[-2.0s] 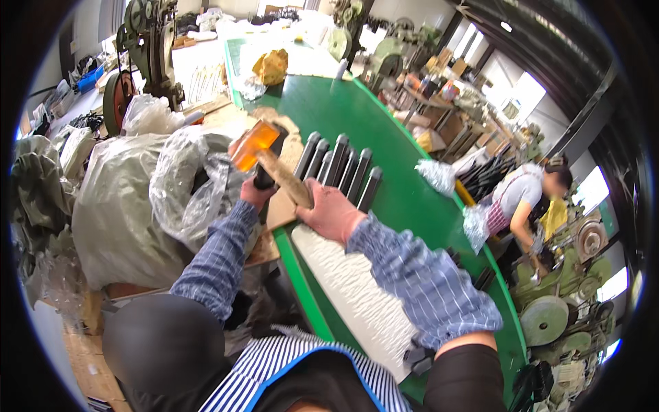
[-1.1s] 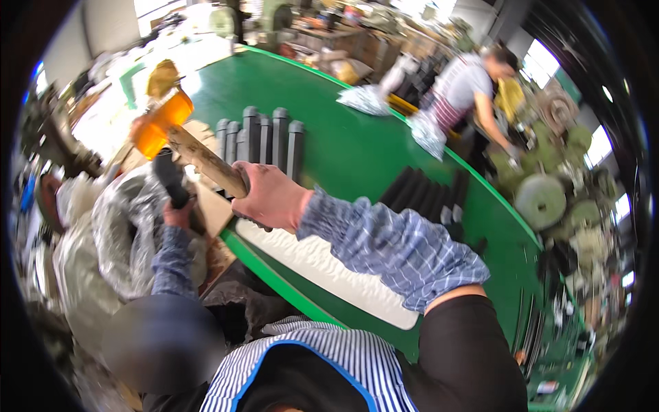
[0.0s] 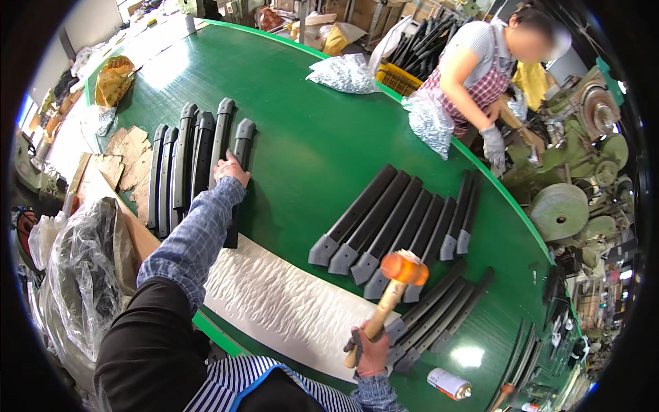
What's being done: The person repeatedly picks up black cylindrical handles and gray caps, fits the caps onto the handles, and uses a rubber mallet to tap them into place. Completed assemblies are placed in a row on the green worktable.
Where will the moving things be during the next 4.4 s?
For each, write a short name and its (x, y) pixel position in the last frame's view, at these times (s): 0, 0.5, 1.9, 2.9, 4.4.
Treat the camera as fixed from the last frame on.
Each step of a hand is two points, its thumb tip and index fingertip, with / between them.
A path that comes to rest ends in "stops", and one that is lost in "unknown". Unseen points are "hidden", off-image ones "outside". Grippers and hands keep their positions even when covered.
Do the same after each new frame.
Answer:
orange-headed mallet: (387, 304) (275, 322) (283, 289) (376, 304) hidden
black handle with gray cap: (237, 180) (86, 229) (222, 263) (337, 199) (337, 199)
black handle with gray cap: (219, 139) (219, 139) (219, 139) (221, 165) (105, 240)
left hand: (247, 175)/(231, 155) (118, 225)/(114, 218) (225, 252)/(235, 244) (233, 161)/(215, 155) (134, 245)/(128, 241)
right hand: (354, 329)/(364, 328) (276, 346)/(288, 334) (277, 336)/(292, 317) (353, 329)/(365, 325) (61, 325)/(45, 285)

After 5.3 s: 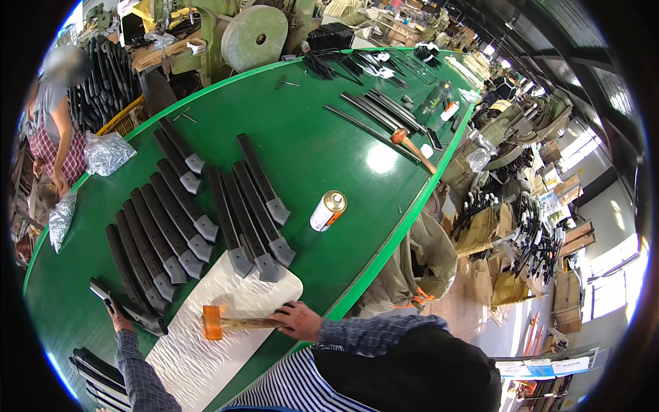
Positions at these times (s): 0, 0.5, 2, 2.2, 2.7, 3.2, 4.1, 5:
orange-headed mallet: (243, 322) (245, 323) (245, 323) (245, 323) (245, 323) (245, 323) (242, 322) (166, 381)
black handle with gray cap: (128, 307) (129, 288) hidden (132, 283) stops
black handle with gray cap: hidden hidden hidden hidden (108, 375) (108, 375) (103, 363) hidden
clear water bottle: (435, 98) (435, 98) (435, 98) (435, 98) (346, 34) (102, 103) hidden hidden
left hand: (122, 312)/(116, 294) (136, 291)/(118, 278) (396, 197)/(399, 189) (394, 195)/(398, 184) (404, 169)/(397, 143) outside (117, 360)/(104, 367) outside
right hand: (284, 330)/(271, 314) (320, 304)/(312, 297) (441, 82)/(442, 79) (439, 75)/(439, 72) (372, 1)/outside (87, 57)/(98, 36) (246, 338)/(214, 317) (191, 411)/(181, 399)

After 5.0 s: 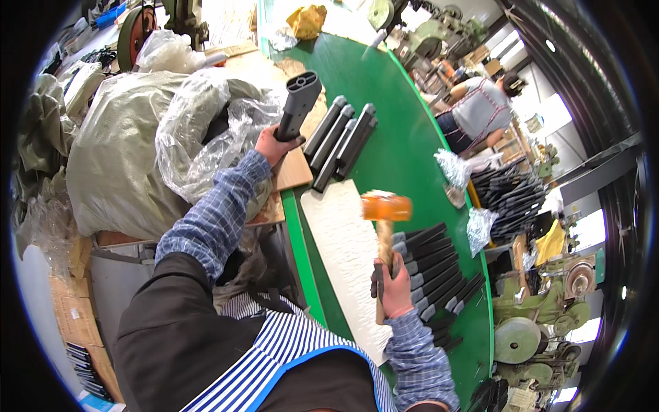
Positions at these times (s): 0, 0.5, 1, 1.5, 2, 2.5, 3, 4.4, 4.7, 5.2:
orange-headed mallet: (385, 245) (305, 174) (305, 106) (353, 47) (443, 95) (408, 153) (341, 125) (413, 330) (400, 284) (392, 80)
black handle with gray cap: (291, 118) (269, 104) (256, 108) (271, 117) (277, 116) (280, 123) (279, 119) (437, 262) stops
black handle with gray cap: (355, 134) (355, 134) (355, 134) (355, 134) (355, 134) (355, 134) (355, 134) (344, 114) (284, 98) (293, 121)
left hand: (301, 143)/(294, 135) (284, 139)/(282, 127) (277, 133)/(272, 126) (285, 139)/(280, 131) (288, 141)/(286, 133) (290, 142)/(286, 134) (285, 146)/(283, 136) (335, 139)/(320, 120) (288, 128)/(277, 110) (297, 147)/(291, 137)
right hand: (377, 261)/(382, 256) (296, 189)/(311, 175) (297, 117)/(313, 123) (337, 67)/(346, 72) (427, 135)/(421, 129) (406, 189)/(420, 177) (344, 186)/(360, 157) (402, 330)/(416, 329) (383, 299)/(392, 292) (356, 115)/(380, 97)

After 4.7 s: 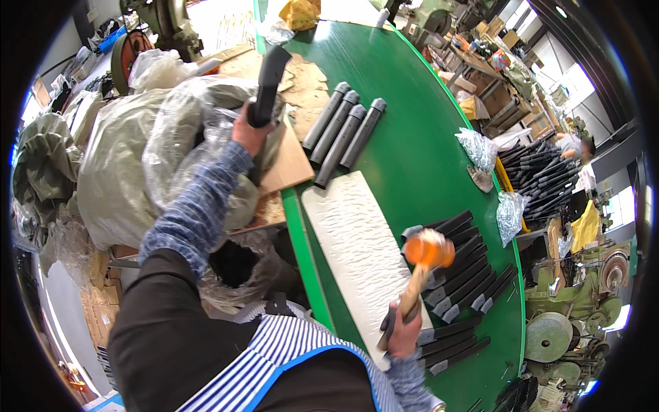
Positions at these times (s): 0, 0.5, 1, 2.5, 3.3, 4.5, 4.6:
orange-headed mallet: (415, 285) (322, 45) (283, 105) (443, 324) outside (464, 356) (459, 358)
black handle with gray cap: (265, 95) (278, 118) (268, 125) (474, 237) stops
black handle with gray cap: (362, 134) (362, 134) (362, 134) (369, 138) (272, 117) (457, 288) (456, 289)
left hand: (275, 126)/(261, 109) (287, 145)/(281, 134) (285, 143)/(278, 133) (366, 151)/(358, 135) (281, 149)/(274, 136) (454, 281)/(453, 291) (456, 284)/(455, 293)
right hand: (391, 305)/(403, 297) (288, 103)/(318, 73) (289, 146)/(306, 121) (422, 328)/(430, 329) (344, 35)/(373, 11) (442, 353)/(448, 356) (438, 355)/(444, 358)

